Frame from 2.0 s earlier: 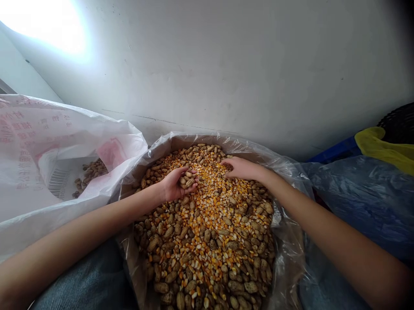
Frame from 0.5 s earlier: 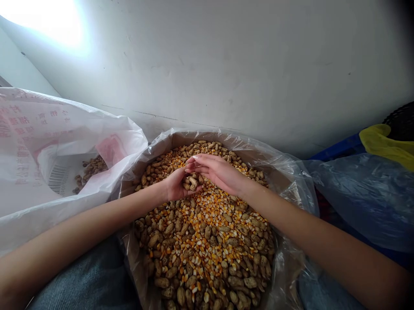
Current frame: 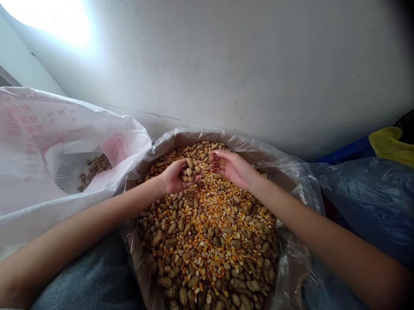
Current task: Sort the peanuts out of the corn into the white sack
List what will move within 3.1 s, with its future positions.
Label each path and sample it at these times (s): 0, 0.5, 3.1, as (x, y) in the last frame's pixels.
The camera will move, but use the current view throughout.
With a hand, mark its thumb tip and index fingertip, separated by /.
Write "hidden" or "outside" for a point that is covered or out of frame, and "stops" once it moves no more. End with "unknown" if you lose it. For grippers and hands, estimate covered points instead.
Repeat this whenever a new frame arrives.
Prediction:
white woven sack with red print: (70, 161) (70, 161) outside
handful of peanuts: (190, 171) (127, 144) hidden
left hand: (191, 161)/(199, 161) (124, 138)/(143, 135) (137, 154)/(137, 138)
right hand: (216, 154)/(212, 154) (213, 153)/(208, 155) (192, 205)/(185, 205)

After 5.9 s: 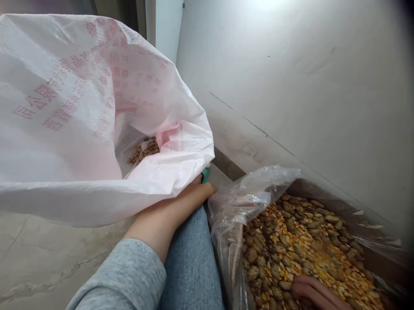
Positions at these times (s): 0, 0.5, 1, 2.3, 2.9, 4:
handful of peanuts: hidden hidden hidden outside (342, 288) (352, 304)

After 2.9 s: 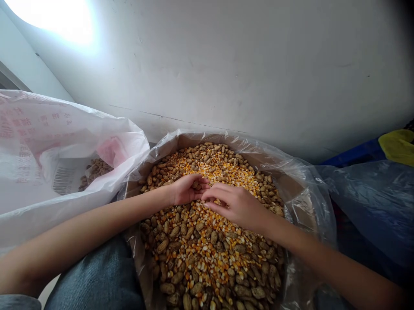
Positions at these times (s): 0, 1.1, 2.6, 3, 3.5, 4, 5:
handful of peanuts: (197, 186) (202, 191) (202, 195) (203, 197) (203, 194) (205, 196) (207, 197)
left hand: (204, 178)/(209, 182) (209, 183)/(215, 187) (211, 185)/(218, 191) (212, 187)/(218, 193) (212, 185)/(218, 190) (214, 188)/(219, 193) (214, 187)/(221, 193)
right hand: (209, 204)/(203, 202) (221, 235)/(219, 233) (222, 231)/(221, 229) (212, 214)/(210, 211) (224, 243)/(221, 243) (228, 205)/(227, 203) (219, 232)/(218, 230)

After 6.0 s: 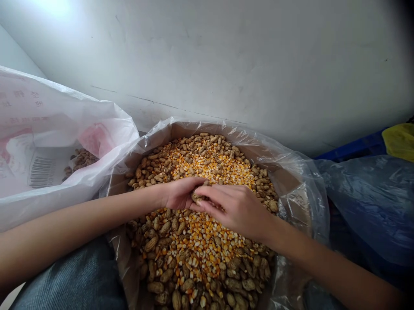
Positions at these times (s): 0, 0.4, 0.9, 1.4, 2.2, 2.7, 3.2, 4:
right hand: (204, 205)/(197, 199) (192, 227)/(194, 230) (193, 225)/(192, 224) (215, 191)/(212, 189) (216, 199)/(213, 194) (249, 207)/(248, 204) (217, 194)/(205, 184) (226, 191)/(221, 183)

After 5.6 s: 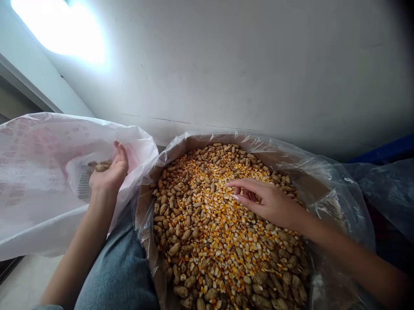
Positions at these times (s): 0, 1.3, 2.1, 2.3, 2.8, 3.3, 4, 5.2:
handful of peanuts: hidden hidden (213, 199) (220, 206) (215, 198) (220, 204) stops
left hand: (104, 166)/(117, 142) (216, 179)/(221, 186) (222, 189)/(228, 197) (230, 195)/(237, 206) (224, 191)/(227, 197) (229, 196)/(232, 203) stops
right hand: (239, 197)/(227, 187) (218, 210)/(212, 206) (248, 211)/(246, 211) (247, 206)/(241, 205) (264, 232)/(265, 233) (266, 214)/(264, 213) (254, 214)/(261, 218) (244, 250)/(241, 253)

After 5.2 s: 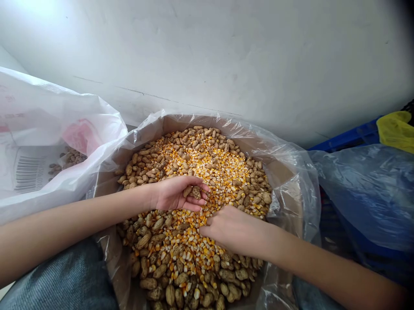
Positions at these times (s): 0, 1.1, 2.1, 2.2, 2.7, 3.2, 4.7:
right hand: (216, 235)/(213, 237) (200, 202)/(189, 192) (207, 269)/(201, 256) (196, 292)/(189, 273) (190, 278)/(187, 273) (199, 220)/(186, 209) (186, 260)/(175, 244)

